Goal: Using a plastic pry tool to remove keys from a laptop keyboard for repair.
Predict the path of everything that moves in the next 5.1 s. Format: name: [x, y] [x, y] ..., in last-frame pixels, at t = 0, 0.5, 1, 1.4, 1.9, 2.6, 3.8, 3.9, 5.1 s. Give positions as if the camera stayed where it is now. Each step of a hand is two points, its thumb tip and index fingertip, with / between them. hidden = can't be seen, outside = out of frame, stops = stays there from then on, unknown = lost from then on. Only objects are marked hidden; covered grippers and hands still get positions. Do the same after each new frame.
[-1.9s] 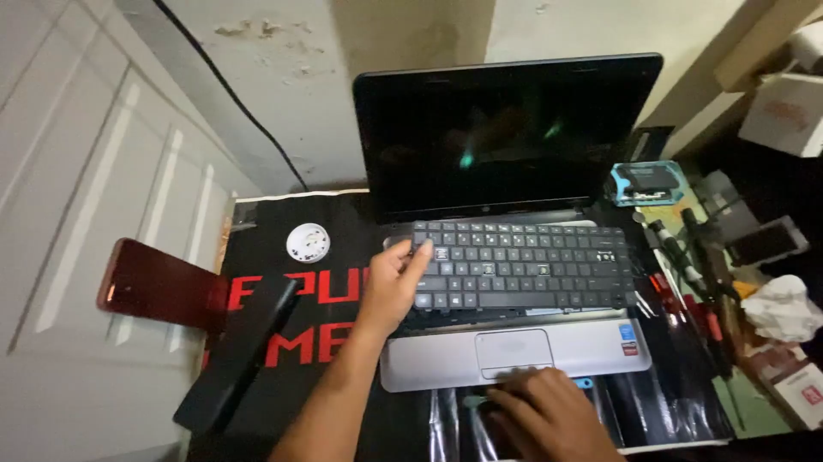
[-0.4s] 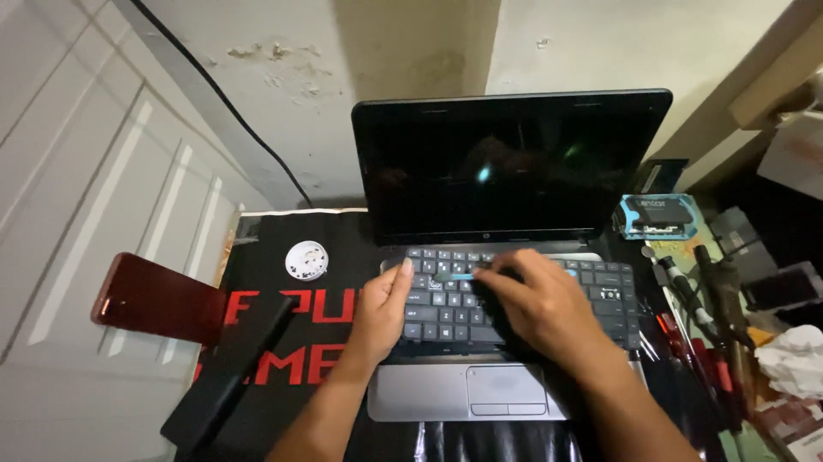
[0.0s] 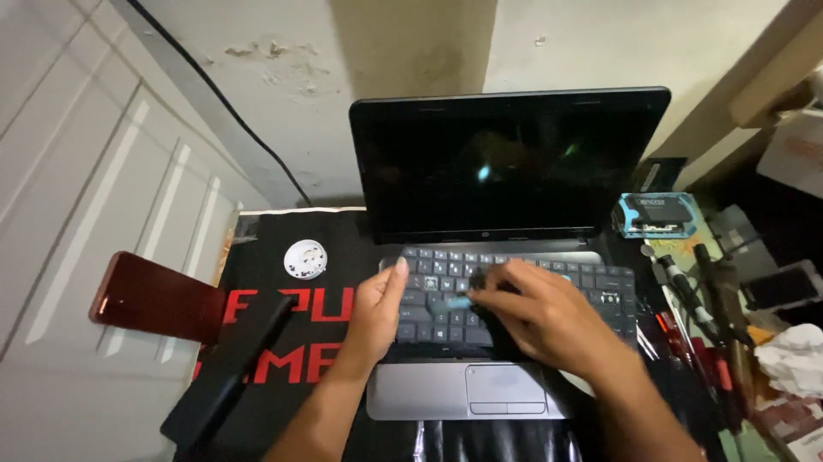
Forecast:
black laptop keyboard: [512, 303] [489, 228] [478, 217] [468, 213] [471, 227] [487, 276] stops
blue toothbrush: [471, 302] [452, 349] [458, 343] [501, 339] [478, 341] [446, 345] [497, 333] [496, 336] [493, 317]
left hand: [402, 265]/[401, 303] [368, 271]/[338, 233] [316, 236]/[347, 237] [308, 237]/[338, 235] [321, 234]/[352, 246] [381, 253]/[380, 263] [469, 320]/[479, 296] [481, 334]/[485, 299] [472, 336]/[466, 311]
right hand: [494, 301]/[479, 305] [463, 358]/[449, 343] [437, 310]/[437, 301] [378, 288]/[390, 288] [429, 372]/[430, 375] [456, 352]/[448, 347] [494, 316]/[487, 306] [492, 319]/[501, 316] [498, 332]/[489, 308]

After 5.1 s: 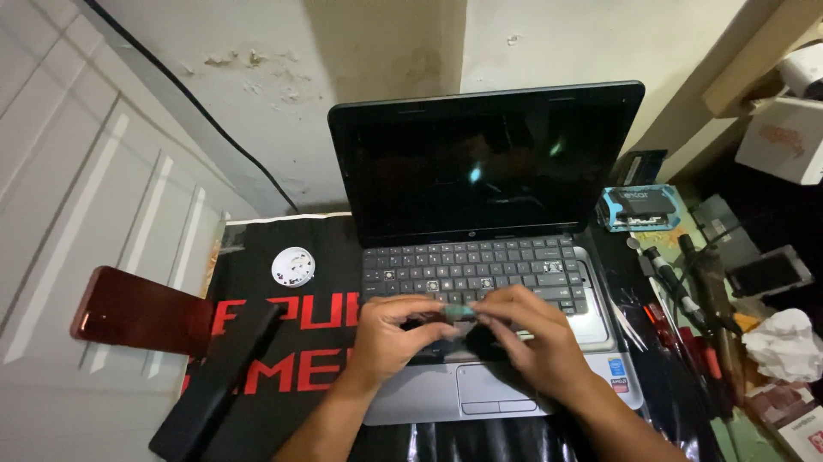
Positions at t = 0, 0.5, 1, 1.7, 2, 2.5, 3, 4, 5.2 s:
blue toothbrush: [477, 313] [470, 305] [489, 228] [474, 269] stops
small black keycap: hidden hidden [455, 260] [440, 284] [440, 283] [441, 278] [443, 281] [441, 282] [431, 263]
left hand: [457, 333]/[449, 308] [450, 325]/[441, 297] [460, 276]/[451, 254] [462, 295]/[448, 273] [449, 292]/[437, 269] [446, 286]/[436, 265] [454, 290]/[442, 270] [451, 290]/[440, 273] [440, 272]/[438, 262]
right hand: [483, 329]/[472, 304] [481, 317]/[470, 294] [493, 234]/[482, 213] [481, 278]/[472, 265] stops

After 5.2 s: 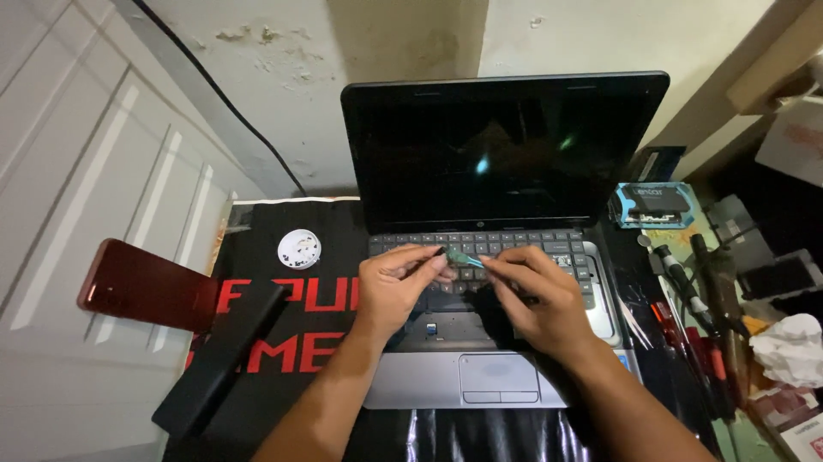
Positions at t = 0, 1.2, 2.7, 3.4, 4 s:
left hand: [449, 263]/[448, 252] [456, 267]/[451, 257] [435, 254]/[430, 246] [443, 258]/[440, 244] [441, 257]/[438, 250]

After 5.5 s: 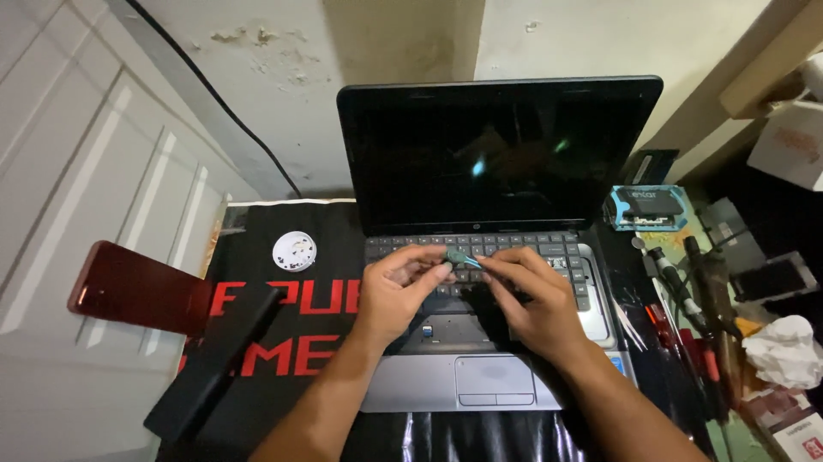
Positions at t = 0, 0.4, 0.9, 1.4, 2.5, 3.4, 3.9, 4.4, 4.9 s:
blue toothbrush: [477, 263] [478, 264] [474, 270] [465, 281] [471, 274] [477, 267] [475, 268] [486, 256] [484, 258]
right hand: [484, 273]/[477, 259] [487, 272]/[481, 261] [484, 273]/[475, 266] [476, 285]/[467, 276] [481, 277]/[472, 270] [488, 273]/[479, 265] [484, 274]/[477, 264] [498, 267]/[489, 253] [493, 267]/[489, 255]

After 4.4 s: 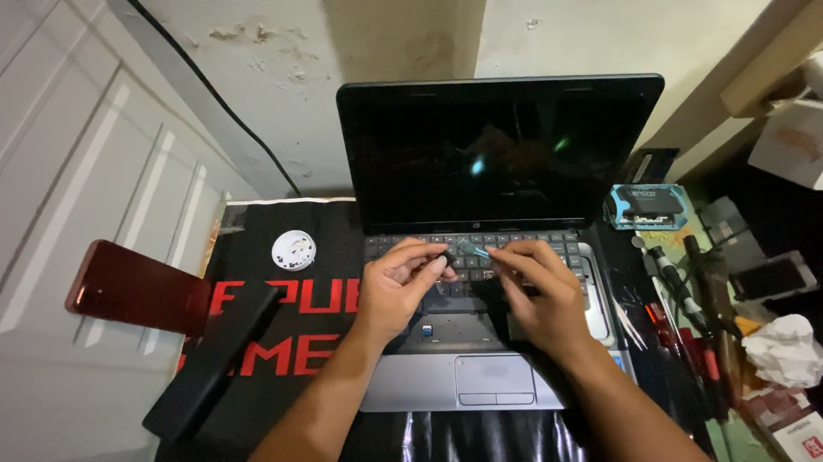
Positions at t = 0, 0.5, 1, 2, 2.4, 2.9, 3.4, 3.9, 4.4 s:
blue toothbrush: [486, 254] [484, 256] [469, 272] [472, 270] [474, 267] [470, 271] [465, 279] [451, 316] [458, 350]
small black keycap: [446, 257] [444, 259] [436, 259] [437, 255] [441, 256] [442, 257] [441, 256] [422, 241] [445, 257]
left hand: [445, 263]/[449, 247] [445, 266]/[443, 258] [441, 268]/[437, 252] [441, 260]/[442, 246] [443, 261]/[443, 249] [447, 261]/[447, 248] [447, 259]/[446, 246] [423, 247]/[427, 235] [439, 263]/[444, 250]
right hand: [499, 266]/[489, 252] [494, 266]/[489, 254] [479, 281]/[470, 267] [479, 281]/[470, 267] [484, 276]/[477, 264] [475, 283]/[470, 271] [469, 291]/[466, 283] [463, 324]/[451, 320] [454, 351]/[446, 337]

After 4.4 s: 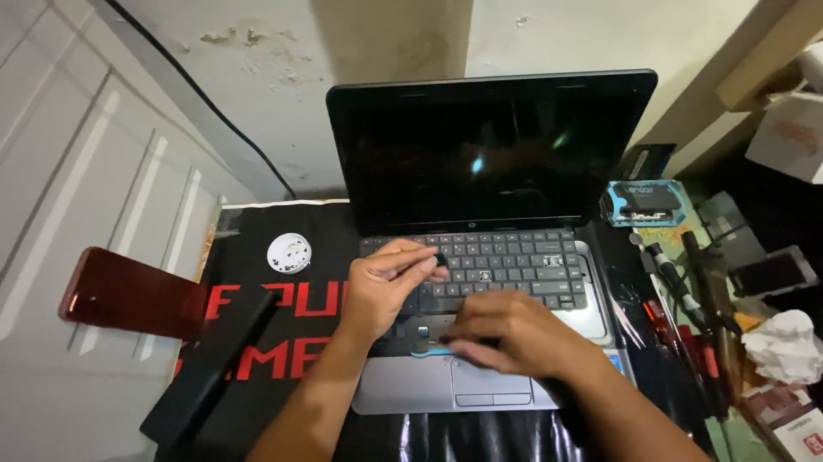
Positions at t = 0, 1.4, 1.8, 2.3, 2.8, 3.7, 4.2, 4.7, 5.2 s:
blue toothbrush: [453, 352] [476, 365] stops
small black keycap: [440, 258] [466, 281] [473, 272] [480, 276] [473, 293] [468, 313] stops
left hand: [433, 264]/[438, 251] [376, 257]/[354, 256] [371, 262]/[350, 255] [375, 237]/[369, 232] [379, 238]/[384, 234] stops
right hand: [449, 353]/[441, 338] [472, 286]/[464, 279] [482, 281]/[479, 266] [484, 284]/[488, 274] [484, 309]/[483, 303] [480, 330]/[476, 320] [483, 337]/[478, 328] [482, 342]/[476, 331] [476, 328]/[475, 322]

